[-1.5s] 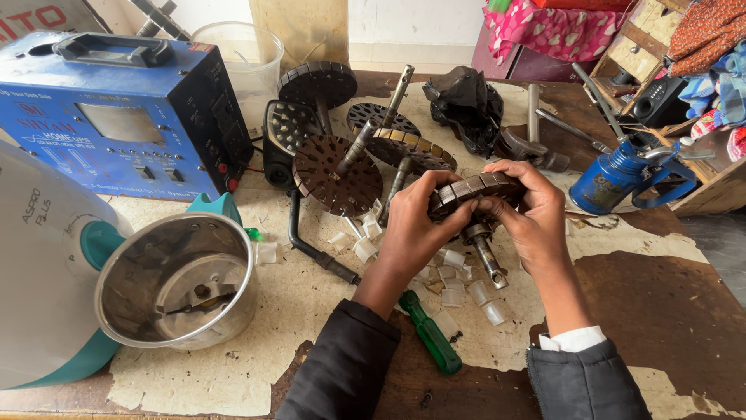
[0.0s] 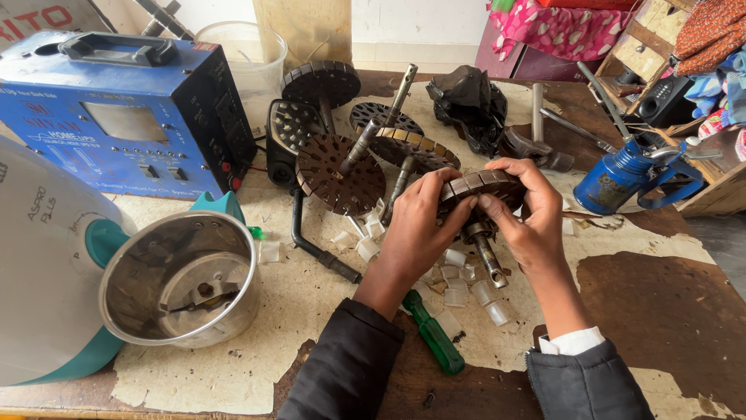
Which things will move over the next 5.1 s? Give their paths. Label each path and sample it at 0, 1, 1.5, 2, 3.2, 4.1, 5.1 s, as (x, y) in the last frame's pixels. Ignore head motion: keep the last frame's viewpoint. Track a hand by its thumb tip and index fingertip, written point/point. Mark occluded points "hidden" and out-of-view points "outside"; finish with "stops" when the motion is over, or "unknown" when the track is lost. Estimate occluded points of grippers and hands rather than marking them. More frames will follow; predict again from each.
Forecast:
slotted metal stator disc with shaft: (480, 198) (470, 208) (464, 209) (472, 204) (479, 205) (470, 212) (468, 213)
small white plastic slot insert: hidden hidden (448, 183) (439, 172) (449, 168) (449, 190) (447, 191)
left hand: (473, 201)/(457, 175) (450, 174)/(470, 170) (450, 180)/(457, 182) (434, 177)/(434, 156) (441, 170)/(445, 161) (450, 187)/(465, 183) (450, 187)/(455, 195)
right hand: (478, 198)/(487, 172) (470, 201)/(478, 169) (468, 203)/(477, 164) (484, 194)/(493, 165) (490, 208)/(502, 161) (484, 200)/(487, 170) (478, 201)/(485, 164)

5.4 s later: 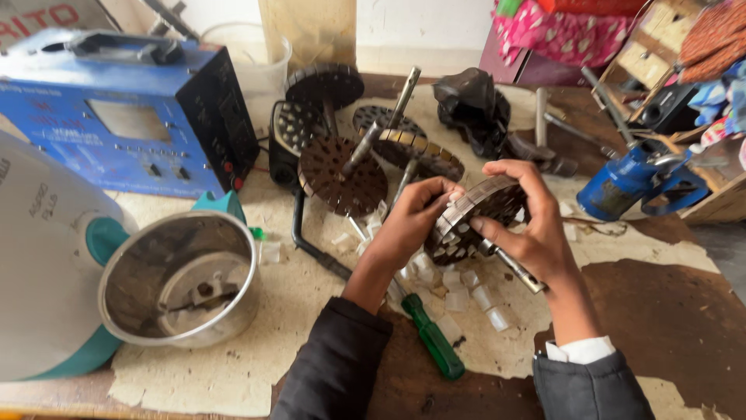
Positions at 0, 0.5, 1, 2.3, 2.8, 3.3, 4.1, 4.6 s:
slotted metal stator disc with shaft: (473, 218) (474, 220) (475, 220) (487, 215) (483, 216) (487, 213) (494, 203) (492, 213)
small white plastic slot insert: (456, 194) (456, 198) (457, 192) (462, 198) (459, 197) (451, 190) (466, 182) hidden
left hand: (459, 191)/(465, 200) (457, 193)/(465, 201) (458, 191)/(465, 200) (462, 194)/(477, 193) (460, 191)/(466, 204) (441, 176)/(451, 187) (462, 185)/(460, 163) (477, 199)/(497, 176)
right hand: (476, 223)/(490, 171) (479, 218)/(487, 178) (478, 215)/(493, 181) (482, 227)/(506, 167) (477, 221)/(502, 177) (501, 204)/(515, 172) (505, 188)/(528, 146) (504, 199)/(508, 174)

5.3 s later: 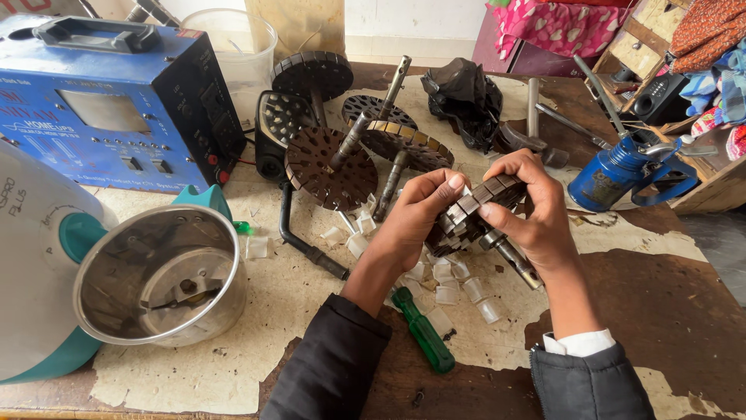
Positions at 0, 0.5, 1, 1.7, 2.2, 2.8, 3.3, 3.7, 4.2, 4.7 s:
slotted metal stator disc with shaft: (477, 215) (490, 202) (486, 205) (487, 209) (490, 203) stops
left hand: (457, 179)/(466, 193) (474, 180)/(486, 168) (466, 177)/(480, 177) (462, 182)/(478, 181) (479, 197)/(486, 174) (470, 194)/(460, 181) (474, 192)/(461, 183) (464, 192)/(454, 186) (466, 194)/(451, 188) (472, 195)/(454, 190)
right hand: (484, 211)/(493, 185) (510, 180)/(516, 159) (469, 206)/(496, 157) (471, 202)/(490, 171) (476, 195)/(499, 174) (481, 186)/(491, 161) (482, 188)/(494, 164) (472, 189)/(494, 168) (474, 192)/(487, 162) (480, 186)/(493, 163)

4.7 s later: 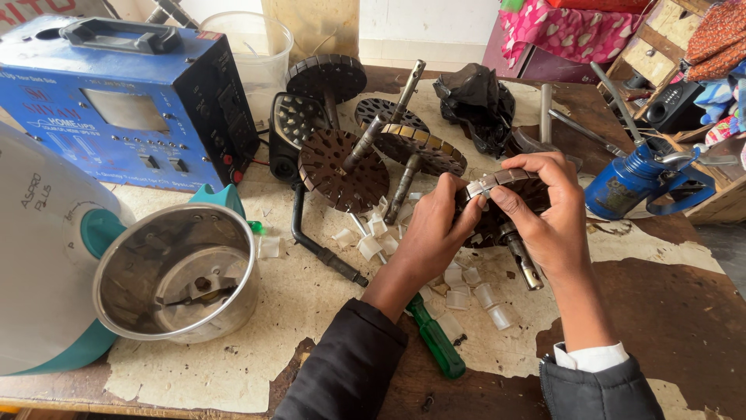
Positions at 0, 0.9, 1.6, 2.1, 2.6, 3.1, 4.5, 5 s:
left hand: (483, 200)/(464, 194) (488, 203)/(467, 193) (486, 204)/(467, 196) (484, 200)/(473, 189) (485, 200)/(463, 196) (497, 206)/(473, 192) (483, 187)/(467, 189) (471, 185)/(470, 188)
right hand: (492, 190)/(505, 168) (497, 198)/(525, 161) (494, 196)/(532, 159) (496, 194)/(529, 170) (490, 193)/(509, 169) stops

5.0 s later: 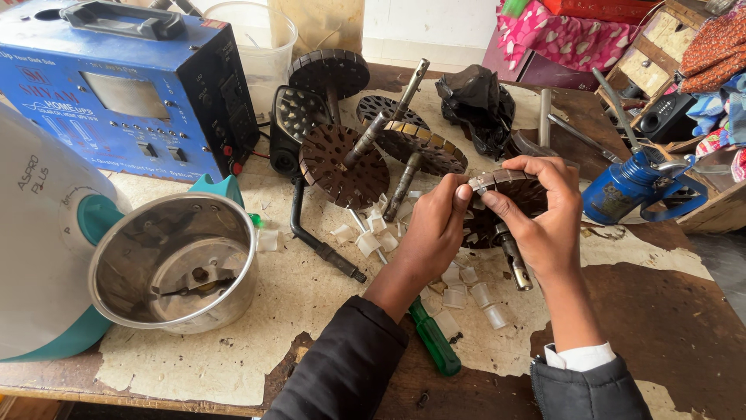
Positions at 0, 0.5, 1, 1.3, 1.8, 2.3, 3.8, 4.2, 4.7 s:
slotted metal stator disc with shaft: (501, 207) (500, 208) (497, 210) (496, 209) (496, 210) (498, 211) (492, 214) stops
left hand: (470, 187)/(468, 189) (482, 203)/(469, 192) (481, 200)/(456, 202) (481, 195)/(459, 199) (476, 195)/(465, 193) (465, 186)/(466, 187) (471, 198)/(480, 195) (457, 197)/(473, 191) (467, 198)/(471, 200)
right hand: (484, 194)/(505, 171) (488, 197)/(504, 173) (485, 206)/(496, 174) (482, 204)/(496, 170) (477, 198)/(499, 171) (484, 198)/(504, 175) (514, 195)/(515, 161) stops

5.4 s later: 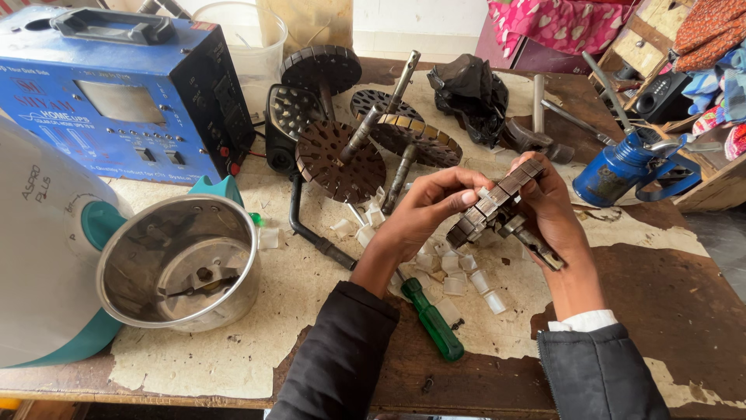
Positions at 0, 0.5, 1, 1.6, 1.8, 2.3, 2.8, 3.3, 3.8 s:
left hand: (478, 196)/(490, 187) (471, 177)/(479, 181) (473, 181)/(474, 183) (459, 177)/(465, 181) (458, 176)/(464, 183) (462, 179)/(464, 182) (460, 175)/(462, 185) (474, 186)/(472, 195) (463, 177)/(483, 175)

